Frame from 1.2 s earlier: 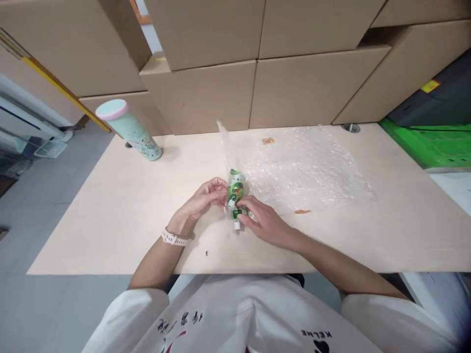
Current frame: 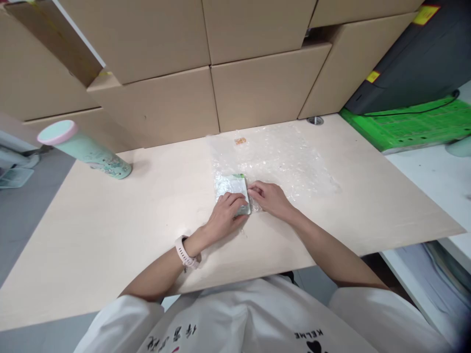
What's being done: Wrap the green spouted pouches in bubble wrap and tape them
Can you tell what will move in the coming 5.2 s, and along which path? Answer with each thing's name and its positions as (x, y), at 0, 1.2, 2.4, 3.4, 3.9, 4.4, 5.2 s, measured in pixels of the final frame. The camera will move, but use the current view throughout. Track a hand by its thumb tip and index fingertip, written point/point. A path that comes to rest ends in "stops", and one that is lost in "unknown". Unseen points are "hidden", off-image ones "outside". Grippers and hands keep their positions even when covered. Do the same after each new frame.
green spouted pouch: (234, 193) (232, 200) (233, 197) (232, 196) (229, 198) (250, 190) (249, 187)
clear bubble wrap sheet: (271, 165) (261, 168) (264, 167) (262, 167) (264, 169) (271, 168) (268, 167)
left hand: (245, 213)/(248, 207) (241, 203)/(247, 207) (251, 197)/(251, 204) (226, 187)/(225, 169) (225, 205)/(214, 187) (264, 217)/(264, 195) (263, 216)/(265, 201)
right hand: (249, 191)/(249, 195) (251, 189)/(239, 184) (255, 189)/(239, 180) (242, 203)/(235, 192) (237, 204)/(231, 191) (255, 207)/(250, 205) (262, 190)/(262, 190)

